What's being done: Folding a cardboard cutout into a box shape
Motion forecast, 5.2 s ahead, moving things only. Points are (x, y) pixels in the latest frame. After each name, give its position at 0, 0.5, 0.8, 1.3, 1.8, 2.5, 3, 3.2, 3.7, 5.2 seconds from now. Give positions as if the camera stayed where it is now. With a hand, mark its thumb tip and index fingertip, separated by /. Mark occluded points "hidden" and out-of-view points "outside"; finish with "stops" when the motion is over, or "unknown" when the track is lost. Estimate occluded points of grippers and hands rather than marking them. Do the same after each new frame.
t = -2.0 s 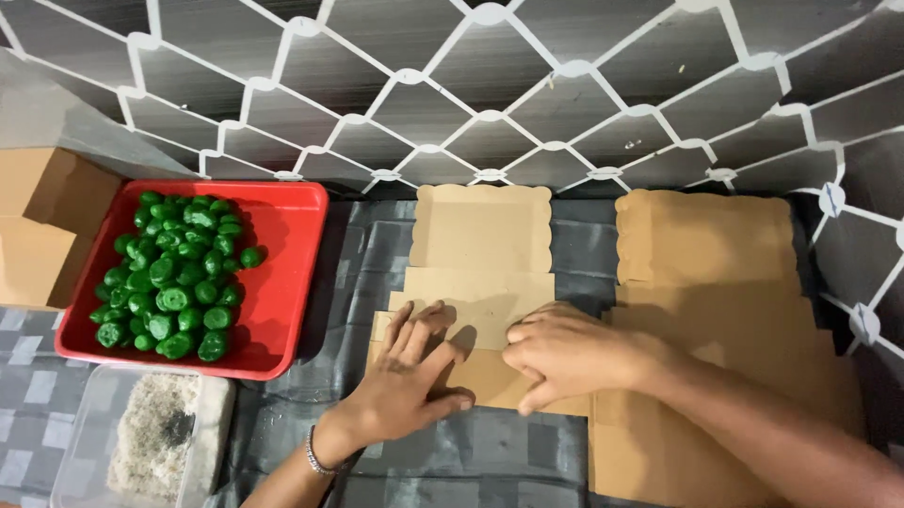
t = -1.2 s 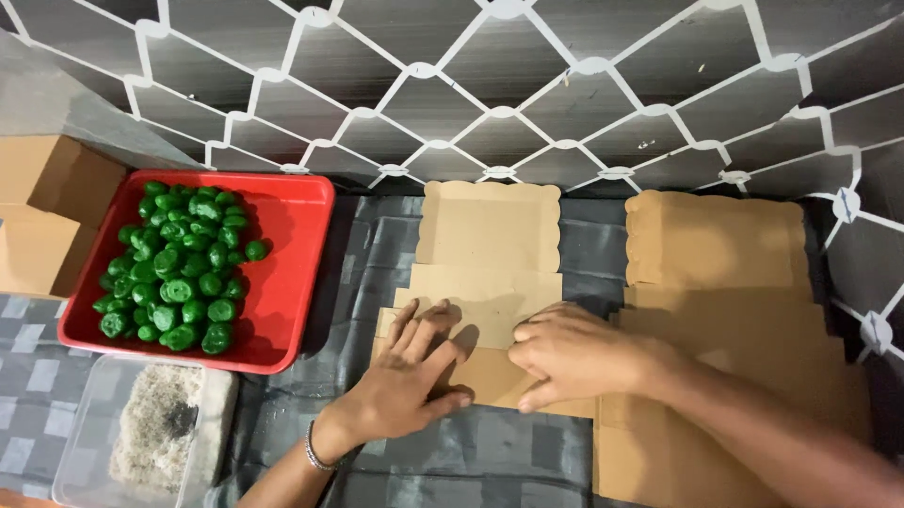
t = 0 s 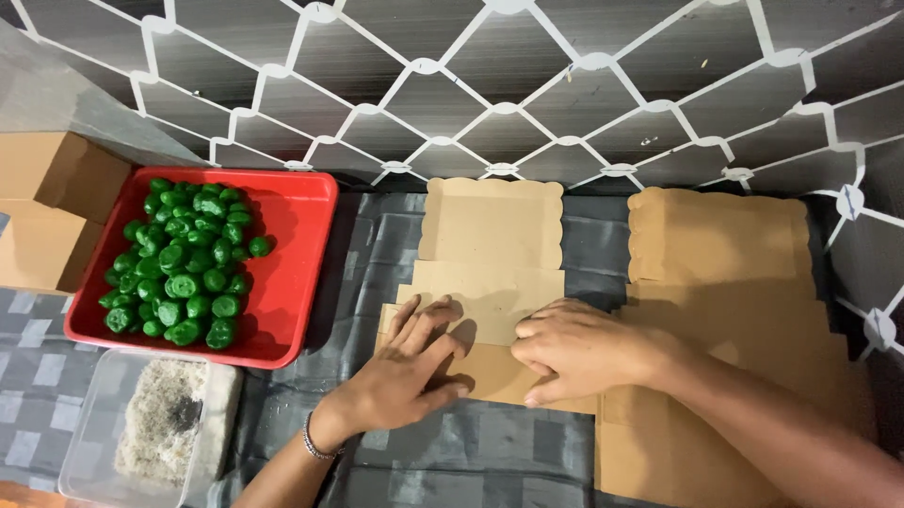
left hand: (467, 387)/(455, 362) (450, 376)/(457, 361) (468, 391)/(458, 361) (440, 392)/(454, 364) (474, 389)/(465, 345) (433, 397)/(455, 360) (425, 388)/(458, 360) (465, 399)/(457, 362) (468, 389)/(471, 347) (463, 390)/(461, 360)
right hand: (532, 404)/(553, 370) (529, 398)/(552, 370) (528, 407)/(552, 370) (551, 405)/(553, 369) (526, 405)/(553, 370) (529, 400)/(550, 369) (530, 401)/(550, 367) (553, 401)/(553, 367) (522, 404)/(543, 367) (540, 411)/(550, 369)

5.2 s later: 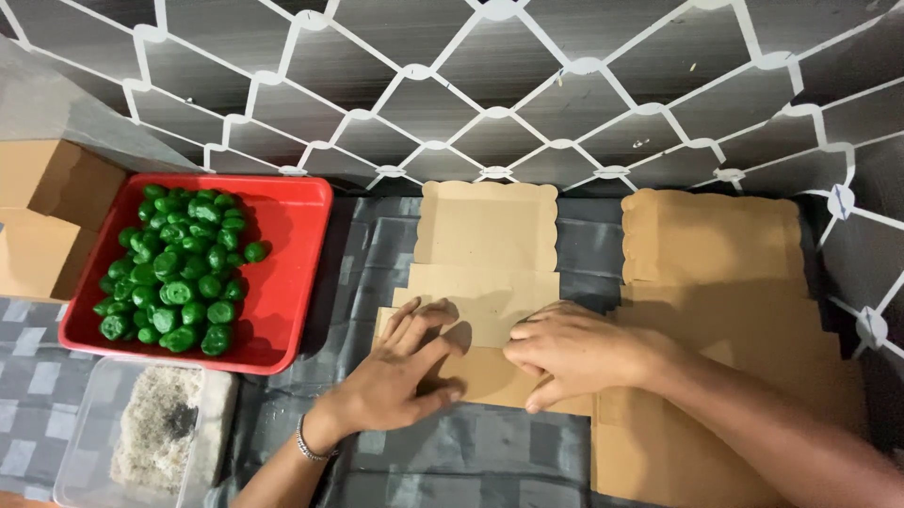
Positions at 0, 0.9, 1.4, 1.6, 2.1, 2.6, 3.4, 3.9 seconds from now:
left hand: (460, 391)/(457, 361) (466, 400)/(461, 357) (451, 389)/(457, 360) (474, 402)/(462, 351) (470, 399)/(458, 357) (487, 400)/(479, 323) (496, 405)/(475, 329) (491, 399)/(478, 331)
right hand: (536, 411)/(546, 369) (527, 405)/(542, 376) (557, 404)/(547, 371) (529, 411)/(543, 371) (559, 401)/(551, 378) (523, 413)/(545, 377) (511, 414)/(536, 372) (523, 410)/(546, 376)

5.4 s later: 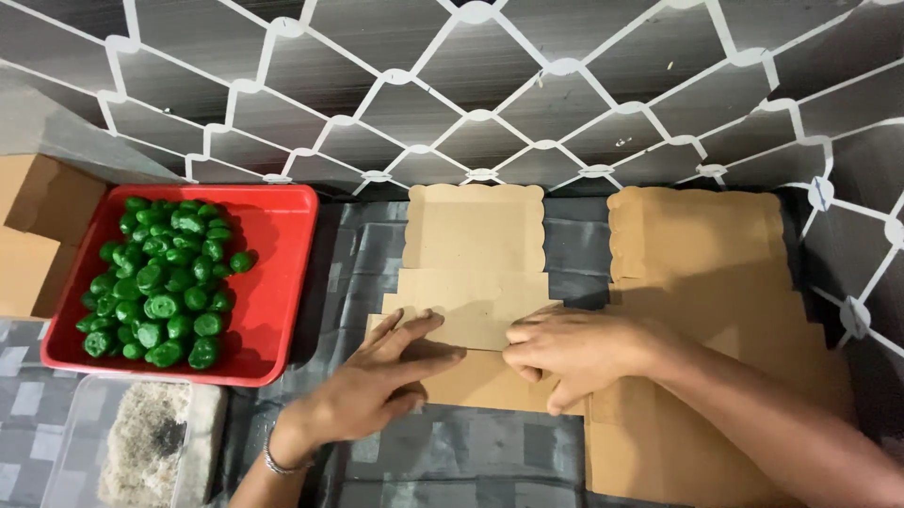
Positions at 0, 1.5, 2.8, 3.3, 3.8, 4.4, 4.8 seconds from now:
left hand: (420, 394)/(458, 356) (455, 402)/(467, 317) (463, 390)/(465, 316) (472, 400)/(471, 331) (465, 396)/(473, 334) (469, 392)/(465, 328) (462, 384)/(463, 331)
right hand: (559, 409)/(542, 372) (520, 421)/(539, 378) (507, 417)/(535, 371) (532, 402)/(539, 375) (524, 395)/(541, 374) (524, 402)/(536, 375) (535, 403)/(542, 374)

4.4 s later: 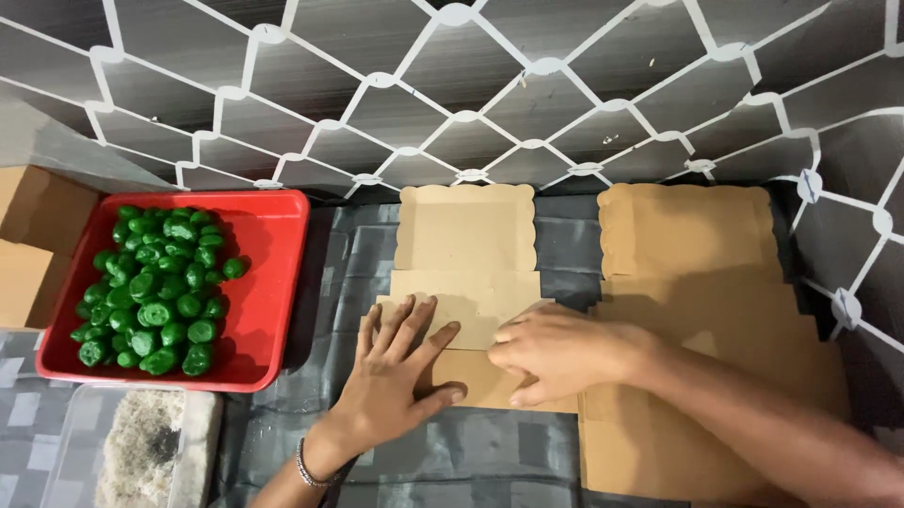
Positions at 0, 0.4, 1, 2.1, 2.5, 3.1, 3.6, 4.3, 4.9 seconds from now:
left hand: (462, 391)/(456, 327) (455, 383)/(454, 331) (438, 378)/(451, 333) (440, 384)/(455, 334) (437, 380)/(452, 332) (456, 410)/(454, 334) (437, 387)/(451, 333) (447, 389)/(451, 335) (448, 403)/(452, 332)
right hand: (518, 400)/(528, 373) (528, 401)/(534, 372) (514, 408)/(531, 373) (508, 406)/(531, 368) (504, 409)/(526, 369) (500, 408)/(522, 367) (526, 399)/(535, 368) (512, 405)/(528, 368) (527, 407)/(533, 373)

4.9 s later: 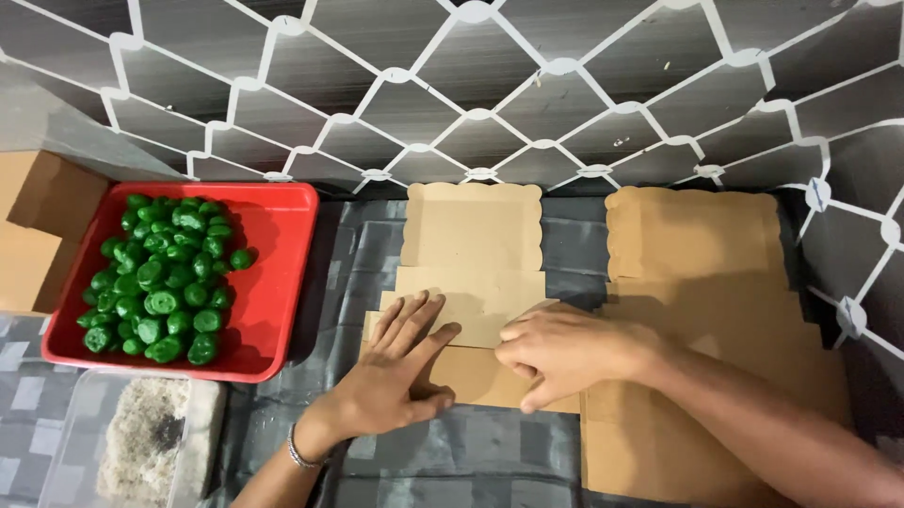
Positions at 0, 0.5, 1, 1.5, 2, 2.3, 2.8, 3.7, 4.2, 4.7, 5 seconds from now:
left hand: (452, 400)/(458, 330) (458, 388)/(458, 330) (455, 394)/(457, 331) (443, 396)/(458, 333) (424, 393)/(458, 342) (408, 395)/(460, 339) (473, 395)/(457, 308) (449, 400)/(467, 334) (469, 399)/(468, 333) (410, 380)/(449, 351) (474, 401)/(461, 329)
right hand: (530, 406)/(537, 372) (509, 414)/(530, 371) (538, 411)/(537, 374) (531, 400)/(542, 371) (508, 409)/(534, 367) (535, 404)/(541, 373) (496, 410)/(524, 365) (507, 403)/(533, 372) (490, 407)/(521, 363) (553, 408)/(542, 376) (504, 418)/(524, 365)

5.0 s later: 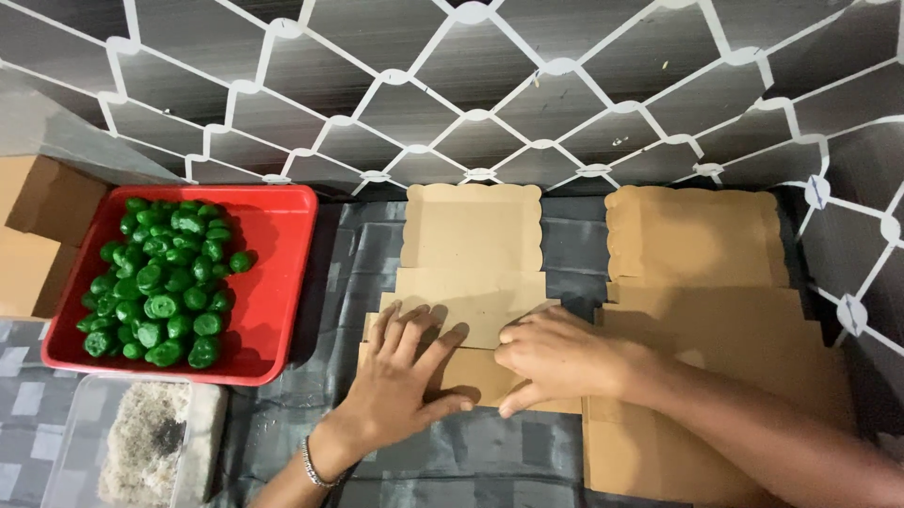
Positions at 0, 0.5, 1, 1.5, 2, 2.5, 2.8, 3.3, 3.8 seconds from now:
left hand: (476, 402)/(462, 330) (407, 388)/(453, 365) (471, 395)/(458, 334) (471, 392)/(462, 346) (474, 406)/(458, 345) (466, 398)/(446, 370) (467, 395)/(451, 360) (472, 399)/(455, 357) (467, 399)/(482, 346)
right hand: (506, 419)/(526, 366) (565, 396)/(548, 373) (500, 406)/(535, 368) (502, 411)/(537, 366) (508, 415)/(535, 368) (526, 416)/(542, 374) (511, 414)/(539, 374) (516, 419)/(539, 376) (532, 407)/(542, 375)

